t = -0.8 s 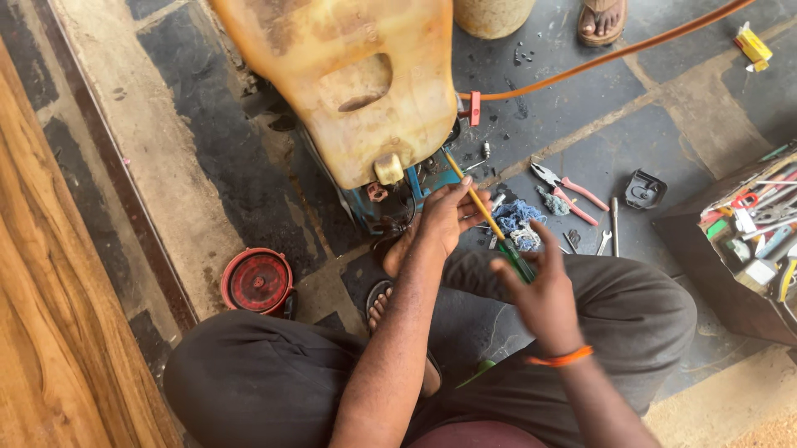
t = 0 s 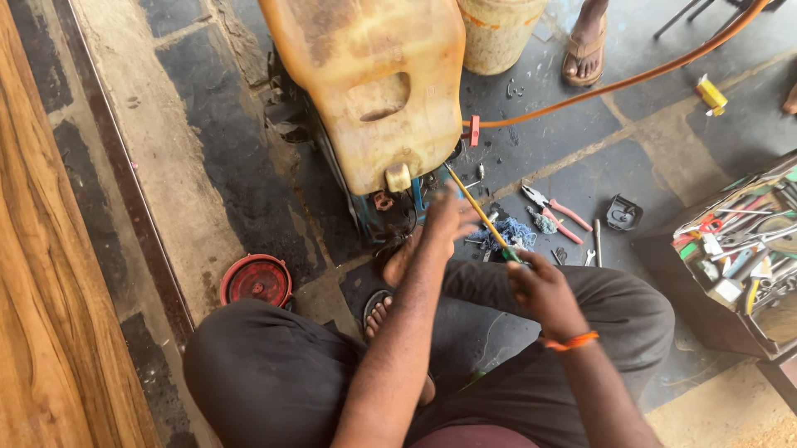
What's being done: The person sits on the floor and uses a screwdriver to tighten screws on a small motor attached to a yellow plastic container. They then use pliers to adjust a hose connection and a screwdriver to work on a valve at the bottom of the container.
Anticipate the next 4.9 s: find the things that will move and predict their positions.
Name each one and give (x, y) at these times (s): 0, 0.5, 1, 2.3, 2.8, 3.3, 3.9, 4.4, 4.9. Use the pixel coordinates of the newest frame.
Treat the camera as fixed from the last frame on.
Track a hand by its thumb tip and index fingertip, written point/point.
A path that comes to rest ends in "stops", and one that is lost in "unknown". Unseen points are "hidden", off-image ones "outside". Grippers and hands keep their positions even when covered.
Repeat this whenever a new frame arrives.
long screwdriver with green handle and yellow shaft: (489, 225) (541, 238) (536, 213) (523, 219) stops
yellow plastic sprayer tank with motor: (374, 87) (374, 91) (328, 92) (336, 110) stops
small metal carburetor: hidden hidden (398, 181) (399, 226) (400, 226) (413, 205) (405, 213) (405, 216) (410, 220)
small black plastic cover: hidden hidden hidden (386, 235) (388, 236) (369, 247) (346, 261) stops
left hand: (446, 180)/(452, 191) (364, 159)/(368, 185) (305, 184)/(311, 196) (374, 228)/(394, 222) (376, 227)/(389, 230) (368, 235)/(340, 247) (397, 200)/(407, 205) (402, 205)/(403, 216) (401, 203)/(407, 211)
right hand: (516, 268)/(517, 259) (512, 250)/(506, 249) (499, 244)/(525, 235) (427, 242)/(432, 216) (404, 230)/(396, 211) (423, 208)/(410, 204) (414, 227)/(408, 199) (412, 228)/(409, 205) (433, 228)/(430, 212)

